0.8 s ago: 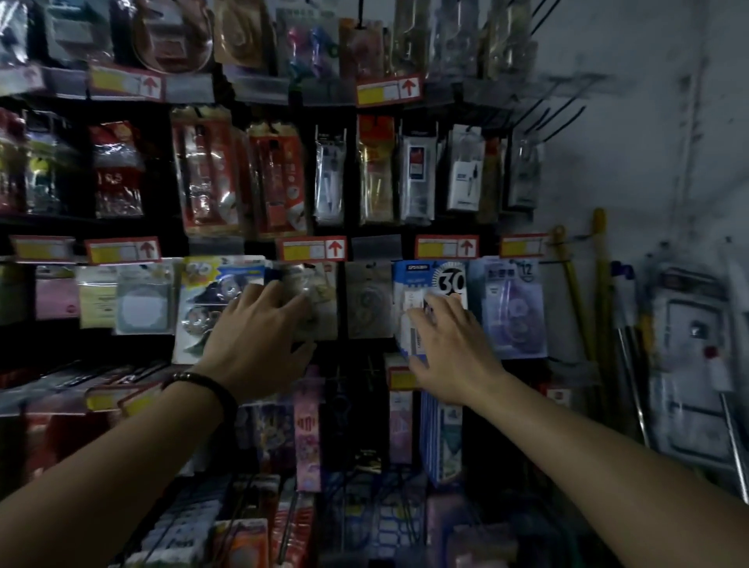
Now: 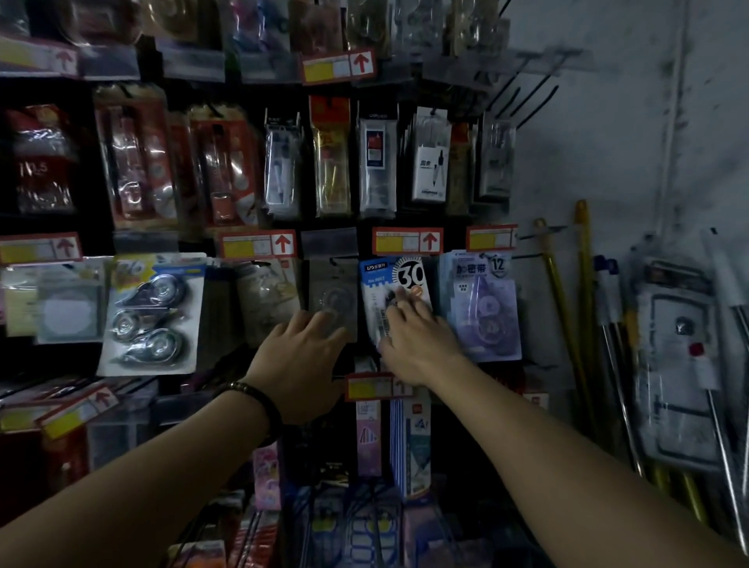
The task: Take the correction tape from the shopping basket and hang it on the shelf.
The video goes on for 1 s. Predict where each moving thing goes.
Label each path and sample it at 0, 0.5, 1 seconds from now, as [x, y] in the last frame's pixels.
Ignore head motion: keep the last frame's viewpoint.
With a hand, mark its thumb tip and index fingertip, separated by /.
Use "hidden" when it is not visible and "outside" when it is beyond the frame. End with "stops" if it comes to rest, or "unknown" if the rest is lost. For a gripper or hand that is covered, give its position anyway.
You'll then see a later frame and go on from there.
left hand: [355, 380]/[353, 327] [364, 376]/[363, 324] [386, 377]/[386, 322]
right hand: [379, 334]/[390, 299] [415, 357]/[409, 321] [455, 358]/[475, 303]

